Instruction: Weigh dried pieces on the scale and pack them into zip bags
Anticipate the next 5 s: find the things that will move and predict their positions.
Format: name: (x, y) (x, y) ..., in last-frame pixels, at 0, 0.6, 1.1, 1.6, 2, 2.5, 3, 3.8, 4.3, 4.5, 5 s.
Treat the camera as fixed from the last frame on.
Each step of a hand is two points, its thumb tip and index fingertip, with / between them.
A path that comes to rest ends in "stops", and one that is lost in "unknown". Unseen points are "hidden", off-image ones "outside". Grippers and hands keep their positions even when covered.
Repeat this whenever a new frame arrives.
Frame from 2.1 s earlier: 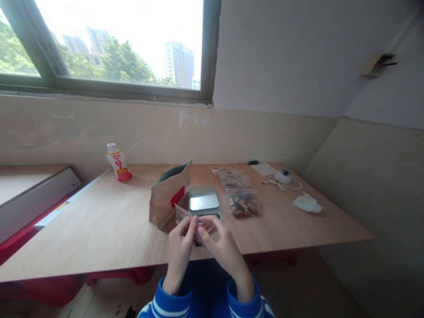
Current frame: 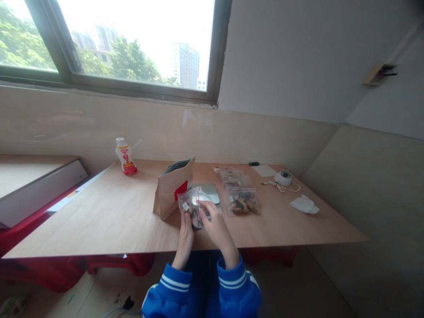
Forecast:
tan dried slice: hidden hidden (195, 203) (184, 155) hidden hidden hidden hidden hidden hidden hidden
pale and dark dried pieces: hidden hidden hidden hidden hidden hidden (199, 212) (196, 169) (178, 166) hidden hidden
left hand: (186, 211)/(187, 202) (183, 212)/(189, 205) (182, 210)/(191, 205) (184, 211)/(189, 205) (182, 211)/(187, 205) (190, 218)/(188, 207) (190, 219)/(190, 210) stops
right hand: (200, 210)/(194, 202) (191, 214)/(188, 208) (192, 208)/(190, 203) (183, 163)/(182, 156) (187, 169)/(184, 158) (191, 211)/(187, 211) (196, 222)/(192, 220) (199, 171)/(199, 164) (175, 167)/(173, 164) (174, 169)/(173, 175) (200, 185)/(193, 189)

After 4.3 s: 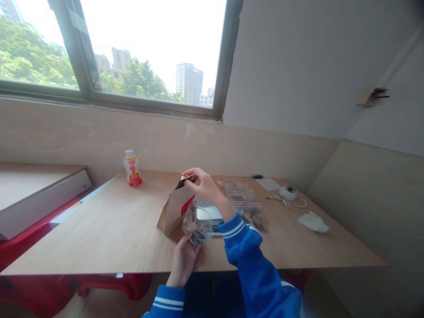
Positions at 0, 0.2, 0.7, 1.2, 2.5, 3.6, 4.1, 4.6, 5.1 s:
clear zip bag with red seal: (197, 223) (197, 224) (198, 221) (197, 224) (198, 229) (201, 229) (199, 226) (205, 225) (193, 248)
dark round dried pieces: hidden hidden hidden (207, 228) (212, 212) hidden hidden hidden hidden
left hand: (193, 232)/(196, 226) (193, 233)/(195, 226) (196, 232)/(196, 228) (196, 232)/(197, 229) (194, 233)/(194, 228) (194, 234)/(195, 228) (196, 233)/(196, 224) (195, 236)/(195, 225) (177, 224)/(182, 226)
right hand: (185, 181)/(182, 177) (183, 183)/(182, 188) (208, 199)/(201, 203) (201, 241)/(196, 228) (211, 211)/(219, 202) (190, 182)/(184, 186) (208, 192)/(206, 190) (215, 203)/(213, 205) (206, 220)/(201, 221)

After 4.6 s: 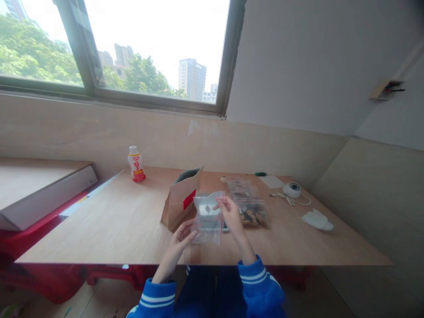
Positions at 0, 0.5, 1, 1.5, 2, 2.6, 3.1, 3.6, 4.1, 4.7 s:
clear zip bag with red seal: (208, 220) (196, 242) (133, 227) (139, 223) stops
clear zip bag with red seal: (254, 214) (254, 214) (254, 214) (251, 217) (242, 225) (208, 227) (209, 233) (248, 238) (219, 235) (198, 233)
left hand: (198, 230)/(198, 220) (180, 218)/(185, 221) (131, 234)/(133, 218) (132, 229)/(123, 222) (159, 226)/(157, 224) (213, 230)/(215, 244) (216, 236)/(218, 250) (211, 234)/(220, 252) unknown
right hand: (218, 199)/(216, 201) (209, 215)/(204, 216) (245, 202)/(239, 200) (258, 208)/(256, 211) (251, 221)/(250, 222) (212, 237)/(213, 246) (219, 231)/(223, 241) (259, 222)/(259, 225) (234, 224)/(236, 220) (203, 230)/(199, 225)

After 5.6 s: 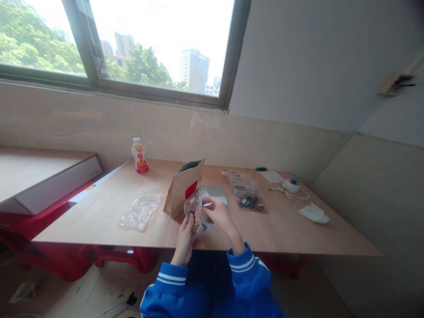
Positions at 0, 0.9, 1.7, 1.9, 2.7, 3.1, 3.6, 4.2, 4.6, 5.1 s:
clear zip bag with red seal: (197, 211) (197, 214) (198, 216) (196, 215) (196, 214) (198, 215) (199, 218) (199, 217) (197, 216) (200, 221)
golden brown dried piece: hidden hidden hidden hidden (205, 200) (204, 178) (193, 162) hidden hidden hidden
left hand: (194, 215)/(196, 210) (196, 216)/(198, 209) (193, 216)/(194, 209) (193, 216)/(192, 207) (191, 214)/(194, 208) (192, 215)/(196, 208) (192, 216)/(197, 211) (192, 215)/(197, 209) (194, 216)/(197, 209) (195, 223)/(194, 216)
right hand: (201, 209)/(199, 204) (198, 210)/(197, 212) (200, 220)/(198, 215) (201, 217)/(197, 214) (206, 201)/(204, 196) (204, 182)/(202, 176) (192, 163)/(190, 165) (189, 164)/(189, 166) (206, 207)/(199, 206) (197, 218)/(190, 212)

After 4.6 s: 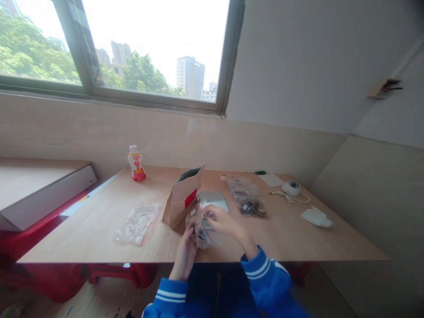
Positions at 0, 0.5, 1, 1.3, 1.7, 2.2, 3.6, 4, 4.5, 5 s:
left hand: (195, 226)/(197, 218) (196, 234)/(195, 225) (197, 233)/(196, 226) (198, 231)/(199, 227) (198, 227)/(198, 221) (197, 228)/(198, 223) (190, 228)/(189, 220) (193, 229)/(188, 217) (192, 229)/(191, 222) (189, 226)/(189, 219)
right hand: (207, 216)/(199, 216) (198, 228)/(191, 222) (198, 233)/(191, 218) (197, 230)/(192, 221) (201, 227)/(201, 221) (200, 227)/(199, 217) (199, 176)/(194, 167) (201, 218)/(193, 215) (192, 223)/(189, 209) (203, 208)/(202, 204)

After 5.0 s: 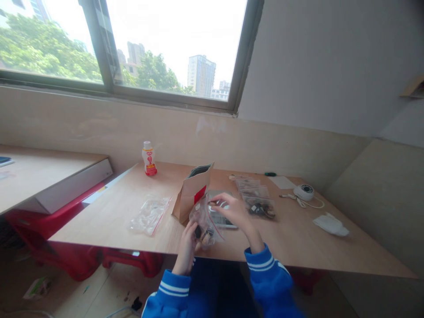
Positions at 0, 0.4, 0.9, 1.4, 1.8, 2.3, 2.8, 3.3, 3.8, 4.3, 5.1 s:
clear zip bag with red seal: (205, 224) (206, 222) (208, 216) stops
thin brown dried piece: (214, 203) (201, 168) hidden hidden hidden hidden hidden hidden hidden hidden hidden
round tan dried slice: hidden hidden hidden hidden hidden hidden (216, 214) (216, 205) (204, 165) (202, 169) hidden
left hand: (198, 222)/(198, 215) (201, 228)/(201, 213) (205, 226)/(201, 210) (202, 224)/(202, 220) (204, 224)/(203, 222) (203, 224)/(204, 219) (201, 222)/(201, 216) stops
right hand: (213, 205)/(211, 201) (203, 169)/(200, 163) (214, 216)/(209, 218) (211, 232)/(204, 222) (212, 228)/(206, 222) (209, 227)/(205, 220) (212, 220)/(213, 219) (223, 205)/(224, 206) (208, 165)/(209, 165) (207, 167)/(203, 165) (225, 186)/(218, 188)

